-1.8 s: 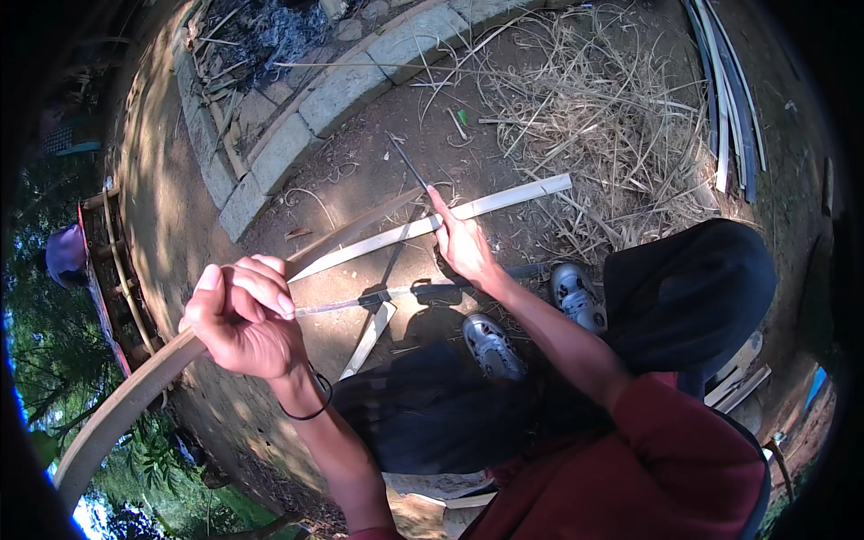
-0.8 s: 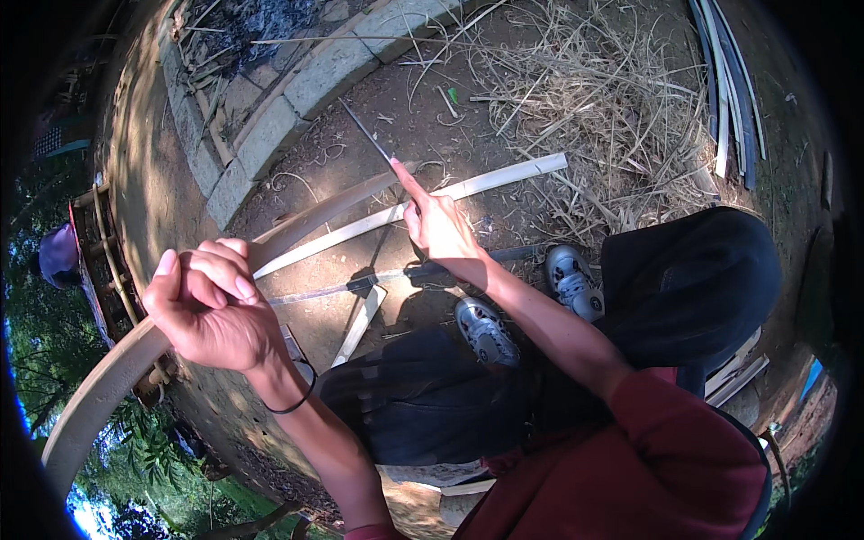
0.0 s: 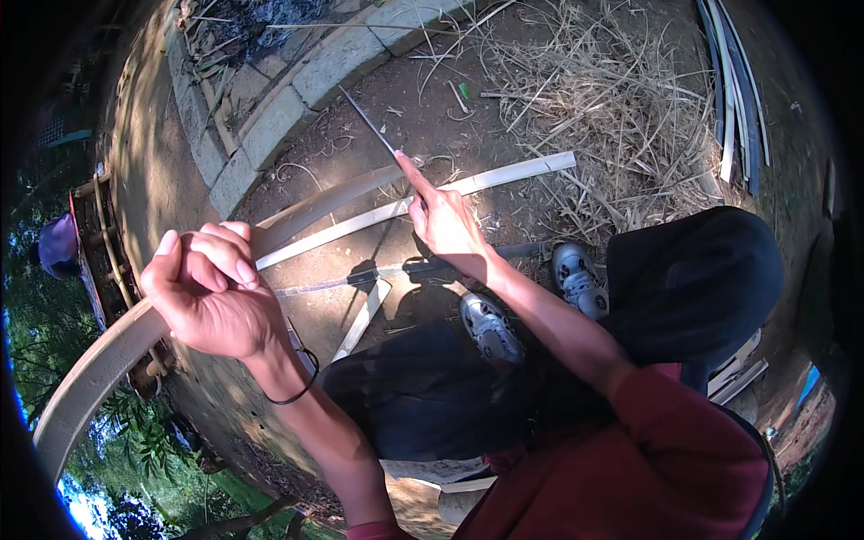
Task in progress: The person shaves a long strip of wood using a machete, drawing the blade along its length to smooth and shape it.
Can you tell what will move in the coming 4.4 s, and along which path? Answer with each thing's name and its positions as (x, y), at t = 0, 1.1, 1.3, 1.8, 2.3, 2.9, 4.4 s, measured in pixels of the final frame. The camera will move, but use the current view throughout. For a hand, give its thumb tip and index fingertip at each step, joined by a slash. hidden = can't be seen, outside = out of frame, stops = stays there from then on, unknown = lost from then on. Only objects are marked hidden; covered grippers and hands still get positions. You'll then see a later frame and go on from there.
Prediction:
long pale wooden strip: (263, 238) (243, 241) (244, 246) (255, 239) (255, 242) (259, 237) (258, 234)
machete with reddish-brown handle: (391, 150) (385, 153) (357, 158) (348, 154) (357, 150) (392, 154) (422, 160)
left hand: (153, 251)/(204, 291) (149, 252)/(187, 285) (150, 256)/(186, 293) (148, 249)/(191, 288) (148, 250)/(193, 288) (154, 239)/(198, 269) (158, 231)/(195, 254)
right hand: (423, 204)/(413, 154) (415, 208)/(401, 158) (402, 220)/(385, 165) (396, 216)/(375, 159) (404, 209)/(384, 158) (421, 204)/(412, 153) (436, 203)/(423, 160)

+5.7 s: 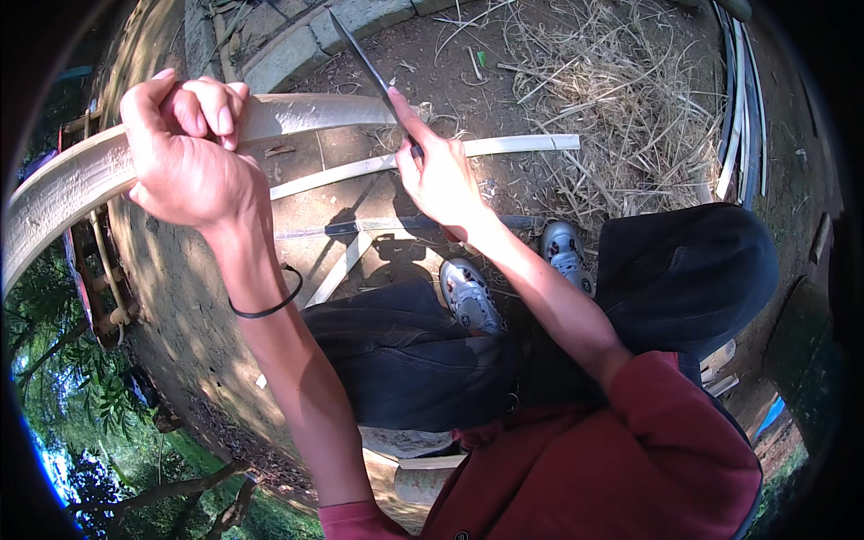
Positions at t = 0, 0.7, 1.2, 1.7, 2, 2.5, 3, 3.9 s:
long pale wooden strip: (258, 117) (273, 116) (276, 106) (254, 119) (260, 113) (260, 116) (270, 107) (267, 119)
machete with reddish-brown handle: (386, 97) (434, 116) (441, 114) (428, 117) (429, 120) (439, 130) (441, 130) (441, 142)
left hand: (155, 80)/(184, 107) (160, 75)/(185, 130) (156, 77)/(182, 120) (149, 87)/(171, 132) (149, 83)/(173, 107) (152, 80)/(172, 120) (160, 68)/(183, 96) (160, 87)/(181, 86)
right hand: (413, 147)/(403, 94) (449, 159)/(444, 119) (444, 159)/(441, 117) (439, 165)/(438, 121) (439, 170)/(436, 126) (448, 175)/(450, 132) (447, 175)/(449, 133) (441, 186)/(448, 140)

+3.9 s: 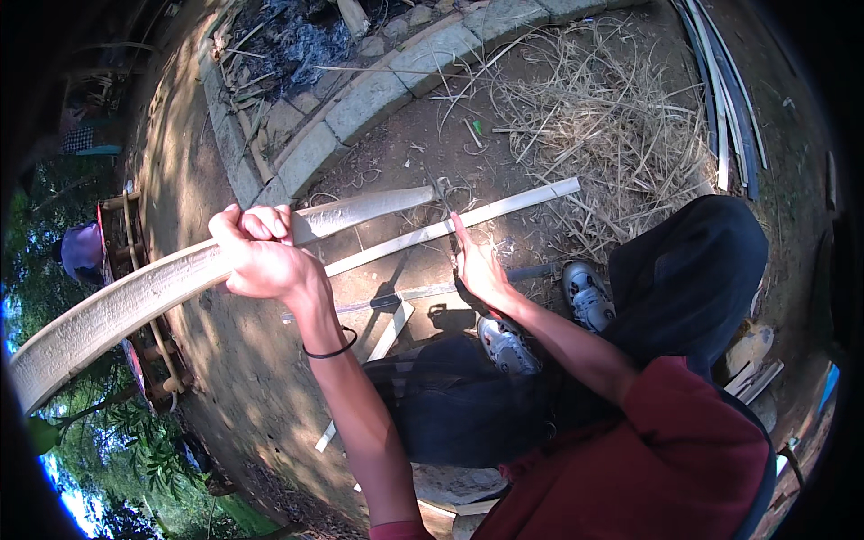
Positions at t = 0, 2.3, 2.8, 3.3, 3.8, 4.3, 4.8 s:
machete with reddish-brown handle: (450, 213) (446, 209) (421, 206) (413, 205) (442, 207) stops
left hand: (218, 204)/(234, 203) (211, 219)/(237, 236) (209, 217)/(234, 244) (212, 211)/(233, 210) (224, 194)/(245, 200) (208, 211)/(229, 236) (206, 218)/(224, 220)
right hand: (457, 251)/(455, 210) (465, 250)/(456, 212) (449, 253)/(440, 211) (437, 248)/(428, 204) (454, 234)/(451, 196) (452, 241)/(446, 204) (456, 246)/(450, 208)

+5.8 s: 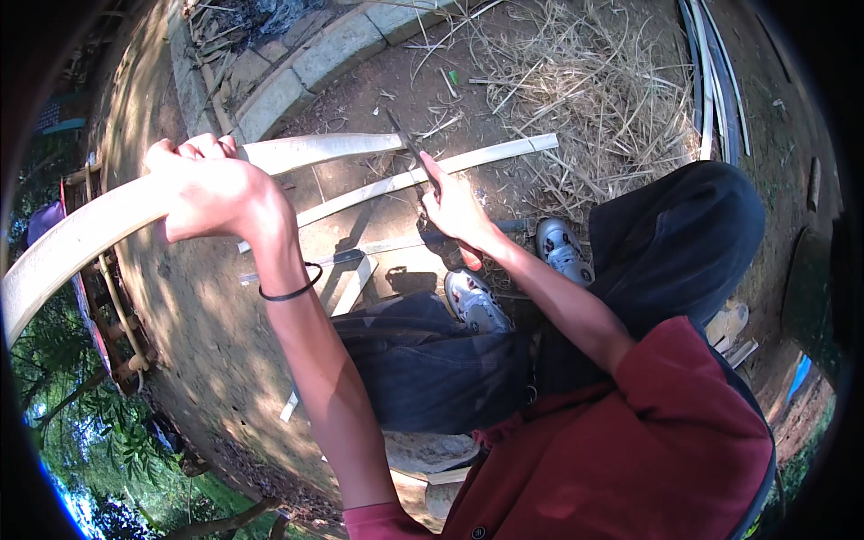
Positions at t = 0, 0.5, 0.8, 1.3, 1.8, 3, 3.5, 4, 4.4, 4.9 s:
long pale wooden strip: (258, 158) (282, 154) (262, 176) (265, 173) (284, 150) (280, 156) stops
machete with reddish-brown handle: (416, 157) (400, 145) (384, 146) (393, 138) (409, 143) (342, 146) (348, 145) (341, 144) (340, 146) (324, 151)
left hand: (156, 151)/(176, 153) (189, 155)/(219, 161) (253, 193)/(265, 204) (244, 184)/(256, 196) (173, 147)/(204, 153) (161, 156)/(194, 164) (164, 159)/(191, 162) (161, 160)/(187, 162) stops
right hand: (431, 193)/(430, 151) (426, 203)/(419, 156) (414, 205)/(403, 153) (419, 192)/(408, 144) (431, 196)/(421, 151) (387, 233)/(389, 227) (391, 219)/(381, 192) (382, 226)/(372, 175) (389, 225)/(371, 162) (385, 231)/(369, 190)

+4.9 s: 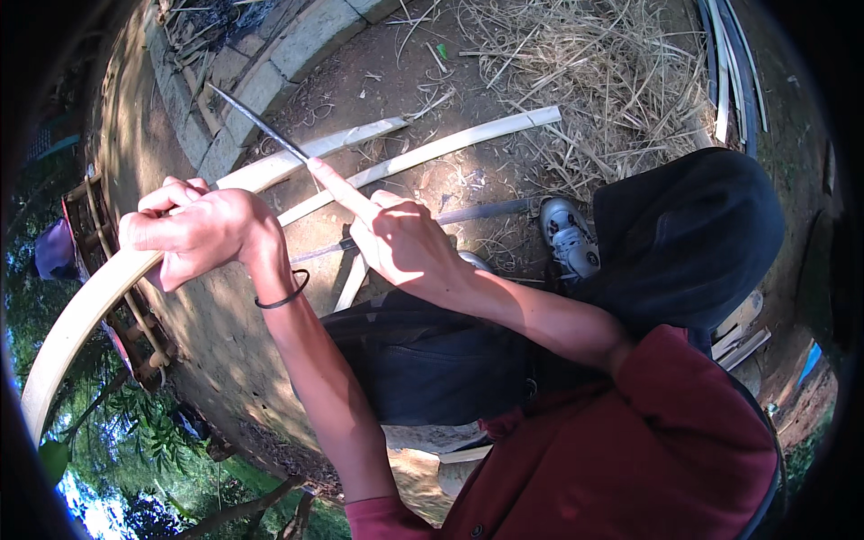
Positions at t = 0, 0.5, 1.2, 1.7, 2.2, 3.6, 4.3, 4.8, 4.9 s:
machete with reddish-brown handle: (300, 154) (335, 143) (351, 135) (345, 136) (356, 135) (377, 131) (376, 129) (392, 128) (395, 128)
left hand: (122, 217)/(149, 205) (175, 205)/(195, 204) (229, 202)/(232, 203) (233, 197)/(231, 197) (235, 194)/(233, 191) (125, 203)/(162, 205) (126, 190)/(156, 195) (123, 203)/(160, 215) (114, 211)/(150, 213)
right hand: (373, 230)/(351, 190) (390, 210)/(360, 161) (387, 211)/(373, 142) (390, 204)/(367, 140) (388, 201)/(372, 142) (408, 182)/(394, 136) (405, 179)/(393, 135) (417, 179)/(408, 134) (417, 176)/(407, 132)

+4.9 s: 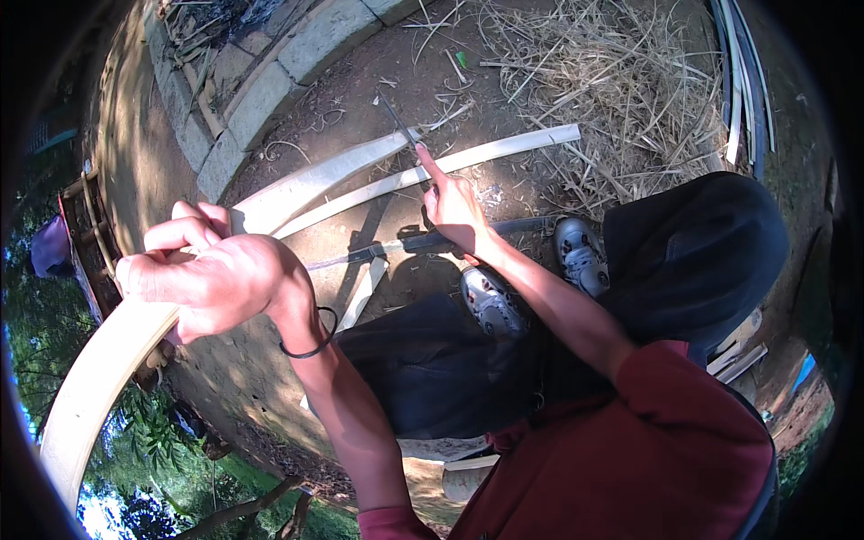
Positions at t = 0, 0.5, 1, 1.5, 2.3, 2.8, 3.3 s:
long pale wooden strip: (254, 216) (248, 223) (252, 211) (250, 215) (253, 227) (251, 220) (122, 309)
machete with reddish-brown handle: (412, 142) (391, 140) (413, 138) (407, 137) (390, 137) (395, 144) (441, 137)
left hand: (112, 249)/(153, 247) (122, 261)/(148, 258) (123, 250)/(156, 239) (122, 254)/(163, 244) (133, 264)/(169, 254) (132, 261)/(163, 249) (137, 272)/(174, 258)
right hand: (434, 193)/(424, 146) (419, 195)/(407, 146) (439, 189)/(428, 143) (430, 185)/(419, 139) (419, 189)/(405, 140) (424, 197)/(413, 149) (444, 164)/(460, 139)

